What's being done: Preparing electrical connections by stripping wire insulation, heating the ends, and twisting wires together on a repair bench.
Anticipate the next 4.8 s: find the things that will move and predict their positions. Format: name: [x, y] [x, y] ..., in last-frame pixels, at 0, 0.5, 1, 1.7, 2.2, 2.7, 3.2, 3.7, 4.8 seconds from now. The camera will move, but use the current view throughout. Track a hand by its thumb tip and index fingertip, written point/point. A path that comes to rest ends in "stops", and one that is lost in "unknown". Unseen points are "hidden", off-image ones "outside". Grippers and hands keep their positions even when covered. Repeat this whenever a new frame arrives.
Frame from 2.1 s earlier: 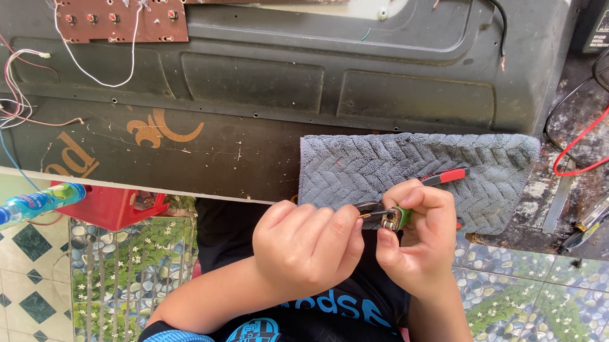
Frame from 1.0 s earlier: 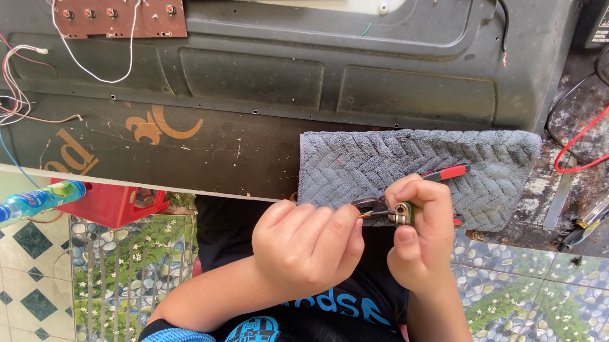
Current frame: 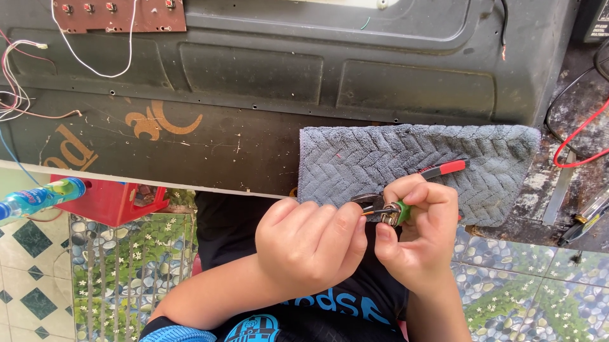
green lighter: [400, 213] [399, 214] [406, 216] [406, 216] [405, 218] [410, 235] [404, 248] [388, 262] hidden
short black cable with stripped end: [369, 213] [367, 212] [368, 215] [367, 213] [370, 217] [370, 236] [364, 253] [334, 258] hidden
left hand: [359, 220]/[348, 212] [357, 220]/[349, 211] [360, 224]/[348, 214] [357, 221]/[348, 212] [358, 221]/[353, 220] [361, 237]/[364, 267] [355, 254]/[354, 284] [320, 260]/[319, 282] [307, 178]/[306, 180]
right hand: [381, 223]/[413, 204] [379, 225]/[412, 206] [392, 224]/[417, 203] [397, 229]/[423, 204] [398, 229]/[423, 205] [391, 244]/[433, 219] [383, 262]/[431, 240] [377, 283]/[396, 245] [306, 177]/[318, 148]

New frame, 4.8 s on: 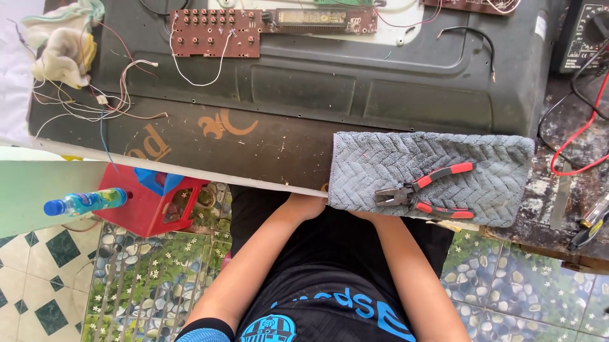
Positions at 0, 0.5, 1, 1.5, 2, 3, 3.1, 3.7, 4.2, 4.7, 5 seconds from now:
green lighter: hidden hidden hidden hidden hidden [347, 226] [356, 244] [496, 5] outside outside outside
short black cable with stripped end: hidden hidden hidden hidden hidden [323, 219] [320, 229] [431, 59] [417, 74] stops
left hand: [334, 185]/[332, 190] [330, 183]/[331, 186] [328, 186]/[328, 192] [327, 188]/[326, 192] [326, 188]/[326, 192] [313, 222]/[315, 221] [309, 233]/[305, 238] [422, 60]/[414, 84] [409, 72]/[405, 93] [403, 79]/[406, 90] [404, 83]/[406, 89]
right hand: [337, 174]/[346, 156] [358, 175]/[364, 161] [365, 194]/[370, 177] [367, 209]/[372, 190] [369, 221]/[373, 202] [353, 234]/[352, 218] [363, 247]/[353, 232] [475, 61]/[462, 79] [440, 78]/[444, 79] [441, 82]/[452, 74] [438, 83]/[447, 75]

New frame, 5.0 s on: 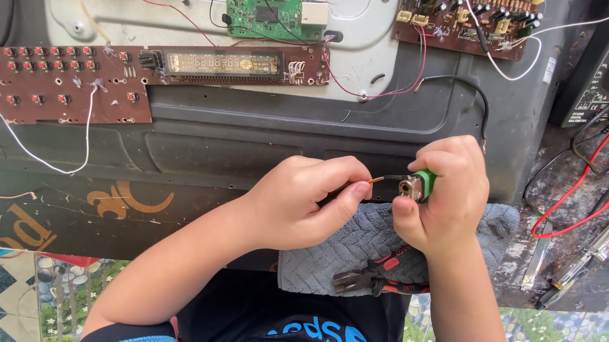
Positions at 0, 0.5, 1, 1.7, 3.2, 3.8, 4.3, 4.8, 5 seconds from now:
green lighter: [422, 184] [429, 174] [418, 175] [490, 146] [520, 281] stops
red and black pliers: [377, 276] [377, 276] [377, 276] [377, 276] [416, 262] outside outside outside outside
short black cable with stripped end: [375, 181] [378, 183] [378, 185] [376, 179] outside outside outside outside outside
left hand: [360, 191]/[363, 193] [362, 194]/[366, 195] [363, 195]/[365, 196] [364, 183]/[364, 206] outside outside outside outside outside
right hand: [405, 201]/[419, 165] [405, 190]/[434, 158] [392, 193]/[425, 159] [501, 140]/[520, 118] [416, 270]/[419, 272] outside outside outside outside

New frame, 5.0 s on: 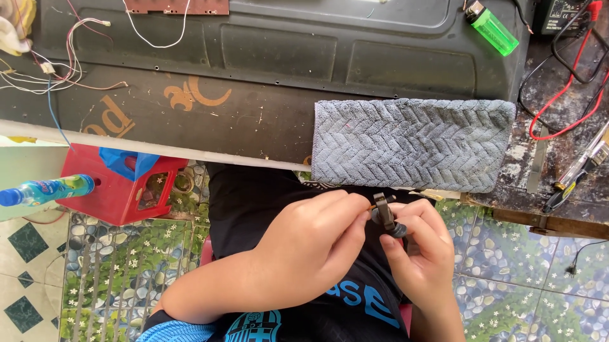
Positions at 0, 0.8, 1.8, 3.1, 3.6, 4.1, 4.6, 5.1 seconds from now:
red and black pliers: [388, 219] [387, 234] [382, 245] [384, 239] [420, 192] [433, 203] [533, 273] [489, 257]
short black cable with stripped end: [371, 207] [374, 227] hidden hidden [371, 249] [381, 230] [373, 232] [368, 239]
left hand: [362, 217]/[362, 220] [376, 232]/[344, 238] [375, 241]/[343, 247] [371, 239]/[348, 251] [394, 298]/[386, 299] [365, 239]/[347, 258] [365, 238]/[385, 250] [359, 245]/[373, 261]
right hand: [388, 236]/[384, 229] [381, 253]/[381, 260] [379, 266]/[377, 277] [378, 256]/[364, 261] [411, 218]/[399, 238] [440, 210]/[423, 239] [556, 307]/[514, 300] [485, 251]/[455, 268]

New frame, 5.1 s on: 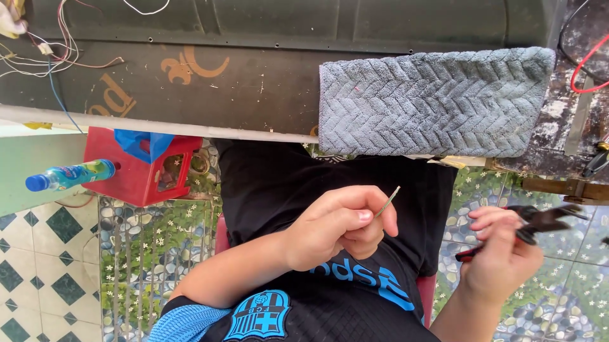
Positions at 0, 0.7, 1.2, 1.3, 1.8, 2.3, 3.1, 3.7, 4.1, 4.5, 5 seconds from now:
red and black pliers: [521, 225] [491, 132] [425, 108] [425, 108] [425, 108] [425, 108] [425, 108] [425, 108] [435, 106] [487, 115] [435, 208]
short black cable with stripped end: [383, 209] [373, 203] [318, 215] [313, 203] [327, 202] [332, 202] [354, 180] [344, 176] [294, 146] [305, 135] [364, 197]
left hand: [372, 216]/[388, 232] [368, 212]/[403, 208] [296, 144]/[310, 133] [287, 132]/[298, 125] [309, 142]/[315, 137] [316, 143]/[322, 137] [313, 168]/[321, 159] [324, 170]/[338, 147] [294, 144]/[306, 133] [304, 132]/[316, 118] [379, 165]/[389, 158]
right hand: [516, 220]/[481, 239] [468, 132]/[495, 164] [369, 228]/[348, 202] [363, 235]/[349, 223] [344, 239]/[347, 231] [337, 247]/[340, 244] [429, 184]/[432, 179] [395, 193]/[404, 189] [417, 131]/[449, 117] [476, 122]/[475, 129] [439, 231]/[402, 202]

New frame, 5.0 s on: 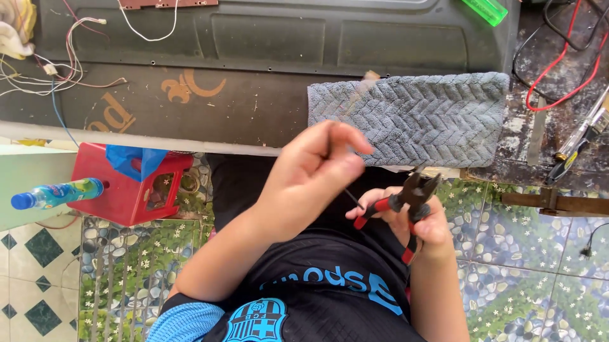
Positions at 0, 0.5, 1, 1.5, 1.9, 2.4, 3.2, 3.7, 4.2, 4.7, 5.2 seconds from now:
red and black pliers: [409, 201] [374, 226] [370, 230] [344, 214] [347, 212] [346, 222] [347, 225] [347, 224] [384, 220] [319, 199] [345, 208]
short black cable with stripped end: [346, 191] [337, 173] [304, 199] [256, 180] [270, 186] [277, 195] [295, 215] [293, 216] [281, 218] [284, 221] [229, 153]
left hand: [358, 162]/[366, 156] [362, 190]/[363, 186] [267, 150]/[273, 183] [263, 175]/[285, 204] [281, 182]/[296, 209] [287, 193]/[299, 220] [249, 142]/[250, 174] [256, 142]/[254, 171] [238, 147]/[239, 177] [235, 154]/[236, 182] [233, 154]/[240, 180]
right hand: [415, 225]/[382, 202] [381, 249]/[377, 257] [379, 254]/[378, 258] [344, 246]/[341, 242] [333, 232]/[346, 209] [319, 234]/[330, 239] [329, 230]/[324, 236] [332, 231]/[323, 232] [370, 230]/[376, 237] [318, 208]/[325, 202] [343, 216]/[340, 204]

